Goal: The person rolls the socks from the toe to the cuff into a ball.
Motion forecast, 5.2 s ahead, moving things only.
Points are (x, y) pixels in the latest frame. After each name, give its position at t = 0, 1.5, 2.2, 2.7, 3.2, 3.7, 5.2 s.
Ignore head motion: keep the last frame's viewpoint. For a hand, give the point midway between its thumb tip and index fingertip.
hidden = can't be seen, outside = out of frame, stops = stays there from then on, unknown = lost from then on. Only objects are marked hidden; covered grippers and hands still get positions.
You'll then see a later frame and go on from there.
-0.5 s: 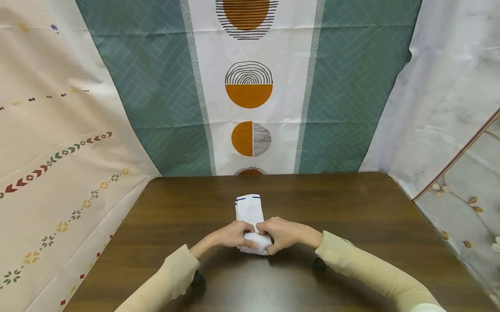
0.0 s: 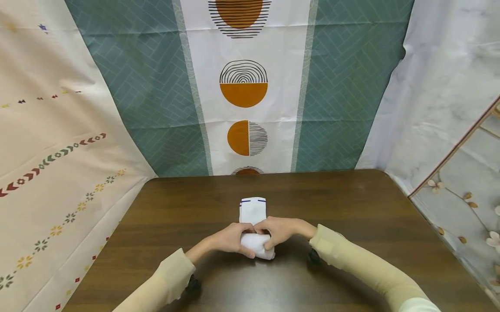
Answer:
left hand: (254, 248) (249, 243) (243, 223) (241, 223) (240, 222) (238, 222) (250, 235)
right hand: (264, 243) (259, 242) (257, 241) (256, 243) (256, 243) (259, 237) (258, 223)

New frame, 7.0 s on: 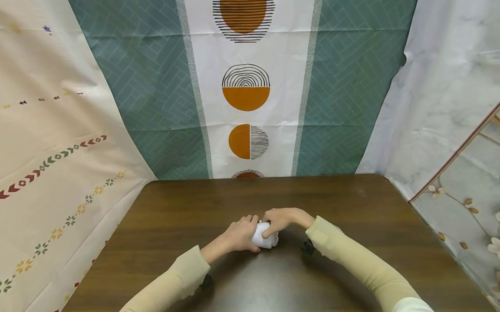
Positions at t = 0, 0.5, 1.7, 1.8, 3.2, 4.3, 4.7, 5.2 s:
white socks with blue stripes: (263, 234) (263, 234) (258, 224) (259, 223) (260, 222) (268, 205) (268, 201) (263, 200)
left hand: (257, 239) (256, 238) (258, 225) (256, 225) (258, 223) (264, 193) stops
right hand: (264, 236) (262, 230) (259, 227) (260, 226) (260, 225) (262, 210) (263, 206) (262, 202)

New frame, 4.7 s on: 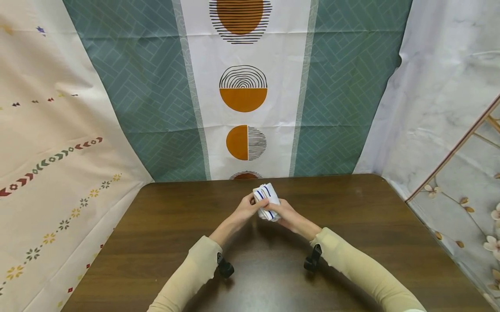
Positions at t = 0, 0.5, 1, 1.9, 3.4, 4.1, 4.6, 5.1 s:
white socks with blue stripes: (266, 202) (261, 201) (261, 203) (260, 211) (267, 218) (266, 208) (261, 198) (257, 188)
left hand: (265, 197) (262, 197) (259, 197) (261, 202) (270, 210) (266, 199) (254, 187) unknown
right hand: (261, 207) (260, 203) (267, 194) (265, 197) (269, 199) (270, 188) (272, 187) (269, 183)

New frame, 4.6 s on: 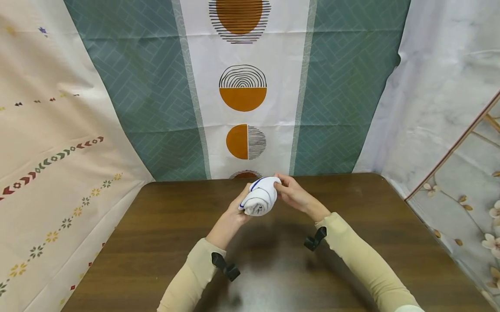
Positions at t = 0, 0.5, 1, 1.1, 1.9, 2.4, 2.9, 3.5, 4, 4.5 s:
white socks with blue stripes: (260, 197) (257, 186) (259, 185) (260, 185) (257, 186) (253, 185) (253, 186) (253, 184) (258, 176) (260, 176)
right hand: (271, 186) (268, 182) (260, 186) (260, 185) (262, 191) (255, 185) (261, 186) (253, 199) (268, 179) (268, 185)

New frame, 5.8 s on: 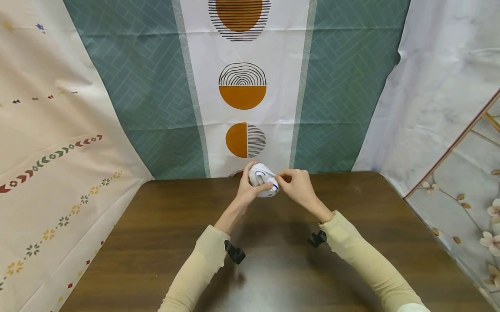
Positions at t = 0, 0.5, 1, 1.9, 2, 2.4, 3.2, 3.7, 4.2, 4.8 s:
white socks with blue stripes: (263, 179) (262, 179) (267, 170) (270, 174) (266, 175) (274, 179) (278, 182) (288, 197) (288, 211) (289, 211)
left hand: (262, 173) (258, 172) (263, 163) (259, 169) (260, 168) (261, 170) (267, 174) (276, 193) (282, 207) (278, 207)
right hand: (274, 177) (272, 182) (273, 174) (265, 186) (267, 181) (275, 172) (277, 180) (283, 193) (285, 209) (284, 205)

